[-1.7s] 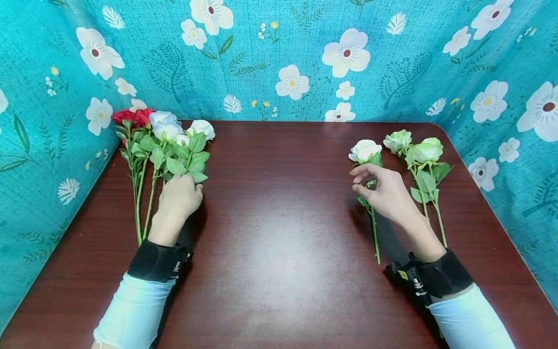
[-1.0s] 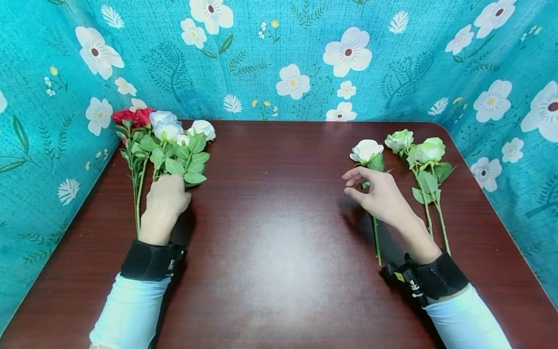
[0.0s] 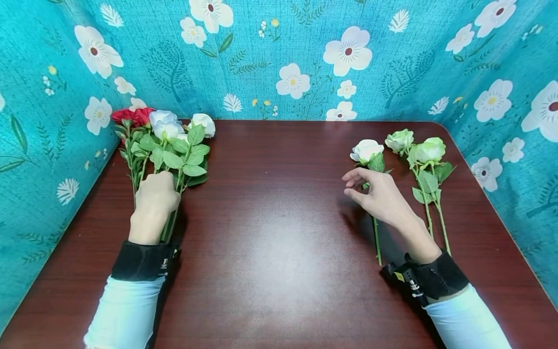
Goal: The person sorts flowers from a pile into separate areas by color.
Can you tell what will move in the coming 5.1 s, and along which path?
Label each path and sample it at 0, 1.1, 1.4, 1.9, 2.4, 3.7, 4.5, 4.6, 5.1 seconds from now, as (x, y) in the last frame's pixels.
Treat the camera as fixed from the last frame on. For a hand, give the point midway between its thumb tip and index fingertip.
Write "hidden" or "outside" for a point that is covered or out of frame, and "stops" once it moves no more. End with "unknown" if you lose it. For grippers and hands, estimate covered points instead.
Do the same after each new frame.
white rose: (181, 171) (229, 155) (248, 155) (283, 167) (303, 184) (309, 192) (337, 191) (344, 191) (367, 203)
left hand: (164, 193) (222, 177) (242, 177) (278, 192) (296, 210) (305, 221) (283, 203) (280, 203) (275, 211)
right hand: (338, 186) (332, 187) (329, 186) (311, 186) (302, 188) (303, 195) (331, 194) (339, 195) (362, 208)

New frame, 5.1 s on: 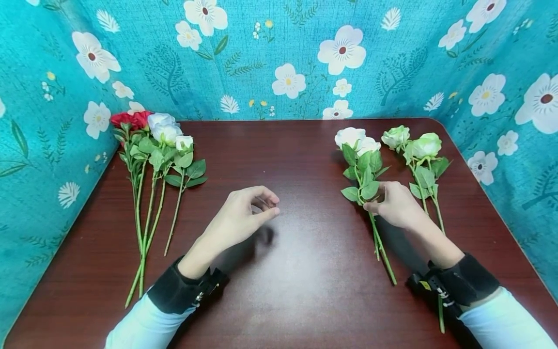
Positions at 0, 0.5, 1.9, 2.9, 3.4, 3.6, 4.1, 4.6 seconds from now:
left hand: (272, 209) (273, 211) (196, 187) (141, 208) unknown
right hand: (359, 205) (358, 203) (366, 191) (353, 179) (351, 182) stops

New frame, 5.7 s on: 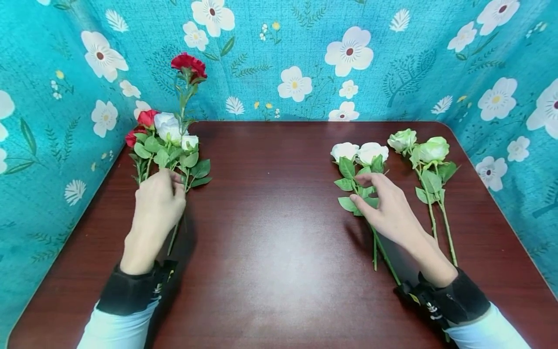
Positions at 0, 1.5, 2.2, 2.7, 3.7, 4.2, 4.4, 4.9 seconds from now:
red carnation: (180, 145) (303, 166) (313, 174) (314, 175) (315, 204) stops
left hand: (171, 182) (287, 212) (302, 230) (304, 231) (283, 219) (275, 217) (273, 216) (256, 198)
right hand: (347, 187) (307, 182) (303, 189) (304, 191) (309, 201) (308, 205) (307, 206) (314, 203)

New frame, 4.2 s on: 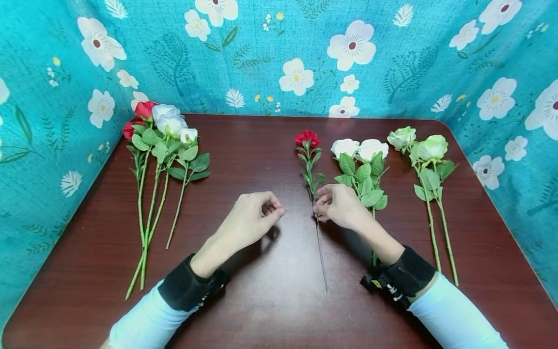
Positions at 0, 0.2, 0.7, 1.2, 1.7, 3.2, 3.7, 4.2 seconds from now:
left hand: (276, 213) (274, 211) (256, 194) (233, 179) (190, 161) unknown
right hand: (308, 201) (307, 202) (314, 199) (320, 193) stops

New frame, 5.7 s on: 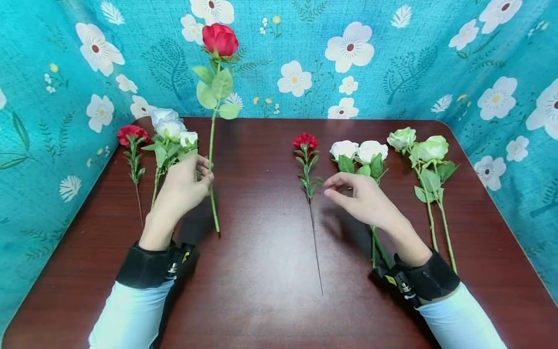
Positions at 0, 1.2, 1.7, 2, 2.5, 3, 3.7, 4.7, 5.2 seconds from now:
red rose: (213, 131) (286, 146) (306, 161) (307, 164) (310, 165) (311, 165) (313, 165) (314, 182) (312, 193)
left hand: (204, 171) (274, 199) (291, 215) (293, 220) (295, 224) (296, 225) (299, 226) (287, 216) (287, 219)
right hand: (318, 190) (308, 181) (301, 182) (300, 184) (299, 188) (299, 189) (302, 188) (306, 190) (304, 197)

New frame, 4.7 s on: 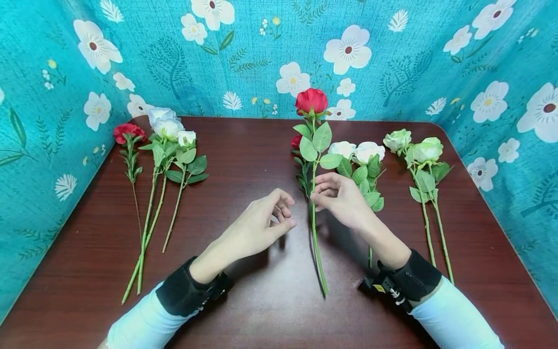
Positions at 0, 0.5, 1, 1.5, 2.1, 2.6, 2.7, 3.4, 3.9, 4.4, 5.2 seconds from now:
red rose: (314, 181) (311, 192) (302, 194) (295, 194) (297, 195) (304, 196) (304, 196) (300, 199) stops
left hand: (287, 215) (287, 217) (287, 219) (287, 222) (288, 225) (282, 220) (280, 218) (271, 211) (232, 191) (187, 184) (162, 203)
right hand: (305, 189) (303, 196) (302, 201) (299, 204) (291, 218) (292, 219) (293, 219) (292, 225) (300, 209) (313, 206) (320, 204)

